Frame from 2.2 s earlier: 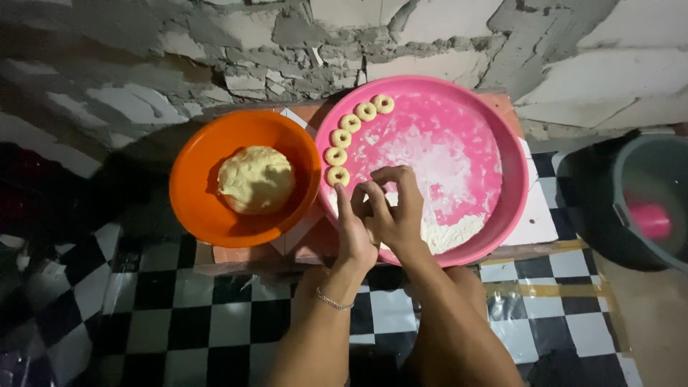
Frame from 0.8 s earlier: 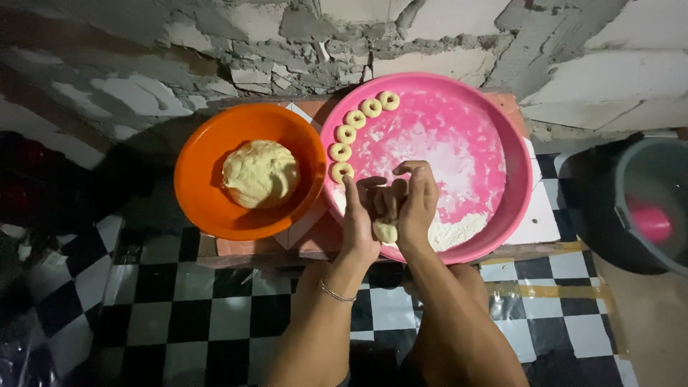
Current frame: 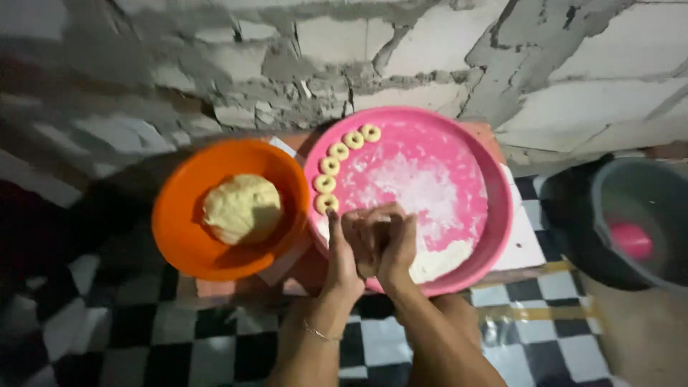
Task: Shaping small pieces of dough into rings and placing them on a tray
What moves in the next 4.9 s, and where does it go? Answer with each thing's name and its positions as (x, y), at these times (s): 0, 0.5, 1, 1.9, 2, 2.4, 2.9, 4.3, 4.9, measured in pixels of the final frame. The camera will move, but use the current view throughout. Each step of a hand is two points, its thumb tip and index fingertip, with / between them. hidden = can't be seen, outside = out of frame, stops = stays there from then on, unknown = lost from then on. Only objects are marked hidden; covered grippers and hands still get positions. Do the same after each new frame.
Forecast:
small piece of pale yellow dough: hidden hidden hidden (362, 188) (360, 188) (357, 189) (360, 203) (366, 210) (362, 205)
left hand: (325, 206)/(365, 214) (322, 187)/(360, 190) (343, 187)/(375, 187) (364, 186)/(366, 183) (363, 186)/(364, 182) (364, 192)/(364, 195) (356, 189)/(362, 195) (363, 191)/(364, 207) (364, 193)/(364, 202)
right hand: (416, 217)/(374, 216) (396, 205)/(359, 205) (393, 179)/(377, 174) (366, 182)/(365, 196) (361, 183)/(363, 205) (363, 186)/(363, 212) (370, 182)/(367, 216) (369, 181)/(371, 218) (371, 179)/(375, 217)

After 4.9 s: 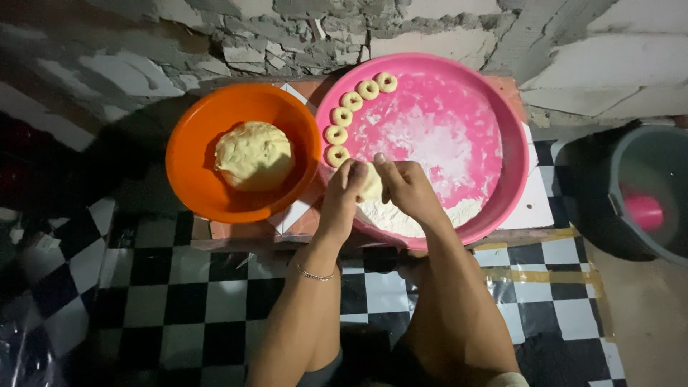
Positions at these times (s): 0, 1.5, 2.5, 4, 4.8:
right hand: (379, 156)/(381, 195) (381, 150)/(376, 180) (377, 157)/(373, 189) (386, 148)/(387, 165) (382, 150)/(385, 173)

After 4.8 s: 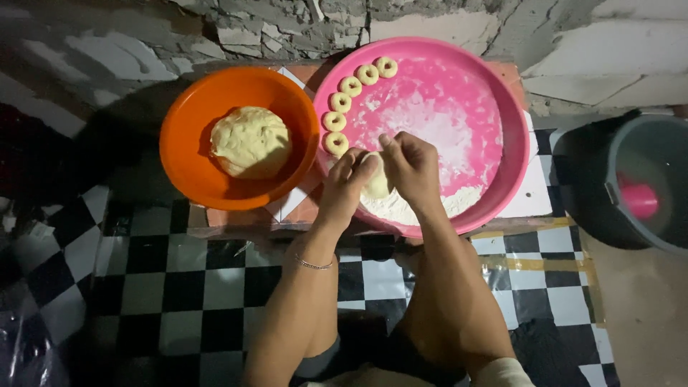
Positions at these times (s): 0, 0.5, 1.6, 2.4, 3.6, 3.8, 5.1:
left hand: (380, 160)/(378, 163) (369, 156)/(369, 167) (373, 159)/(368, 170) (381, 162)/(375, 168) (363, 147)/(365, 165) stops
right hand: (384, 138)/(387, 162) (376, 139)/(380, 156) (394, 132)/(379, 147) (394, 133)/(386, 140) (378, 137)/(379, 148) (376, 138)/(371, 151) (378, 138)/(371, 152)

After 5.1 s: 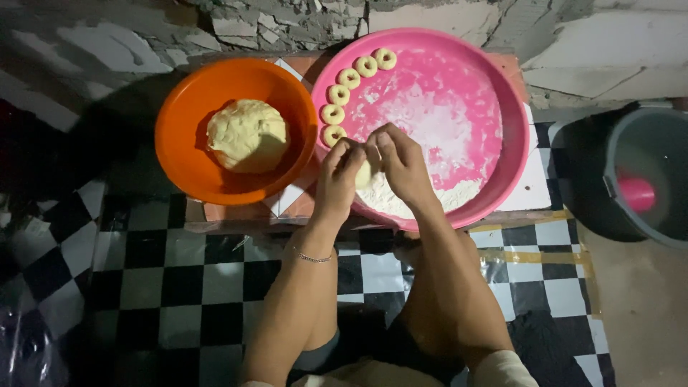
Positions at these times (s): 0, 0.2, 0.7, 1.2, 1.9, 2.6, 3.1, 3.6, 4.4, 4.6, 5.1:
left hand: (365, 146)/(365, 160) (364, 141)/(365, 160) (372, 149)/(369, 157) (368, 147)/(369, 152) (365, 142)/(369, 161) (370, 154)/(373, 156) (364, 147)/(369, 162) (360, 138)/(364, 151) (367, 147)/(366, 165) (374, 148)/(372, 160) (381, 157)/(375, 167)
right hand: (378, 135)/(371, 149) (377, 135)/(377, 157) (377, 134)/(379, 156) (389, 128)/(377, 145) (379, 131)/(379, 149) (387, 131)/(372, 144) (376, 139)/(371, 150) (375, 135)/(375, 147) (380, 136)/(373, 145) (382, 131)/(381, 139) (393, 128)/(384, 143)

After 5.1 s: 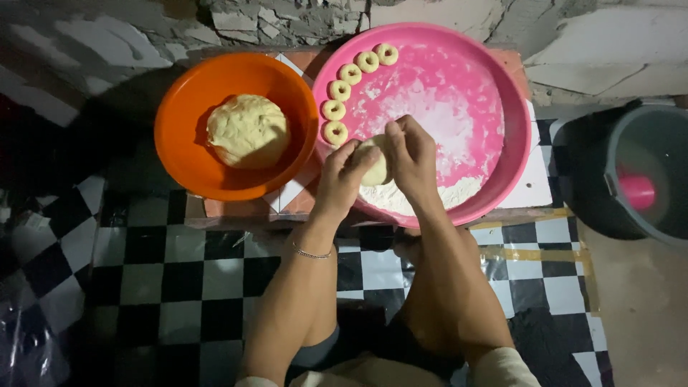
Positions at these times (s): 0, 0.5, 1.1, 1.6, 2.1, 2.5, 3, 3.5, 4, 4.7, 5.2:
left hand: (380, 153)/(374, 163) (380, 155)/(375, 152) (362, 139)/(366, 152) (376, 150)/(370, 147) (359, 147)/(360, 144) (369, 145)/(367, 152) (365, 139)/(367, 137) (368, 140)/(367, 154) stops
right hand: (392, 124)/(383, 139) (384, 129)/(375, 143) (380, 130)/(380, 149) (391, 124)/(378, 142) (376, 136)/(369, 146) (388, 128)/(371, 143) (380, 128)/(379, 151) (382, 128)/(380, 147) (390, 125)/(382, 141) (381, 128)/(379, 139) (380, 127)/(378, 143)

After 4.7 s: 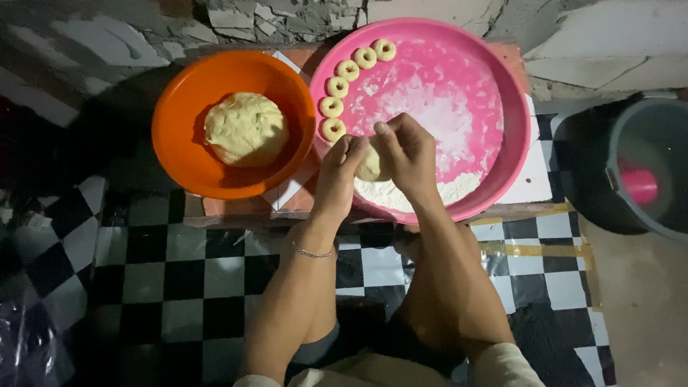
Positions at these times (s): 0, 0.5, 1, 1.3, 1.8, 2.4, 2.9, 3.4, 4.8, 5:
right hand: (379, 126)/(378, 137) (378, 125)/(377, 141) (379, 130)/(376, 139) (376, 126)/(382, 128) (380, 129)/(377, 136) (374, 128)/(378, 142) (384, 121)/(380, 145) (377, 127)/(375, 141) (371, 129)/(369, 148) (379, 124)/(373, 140)

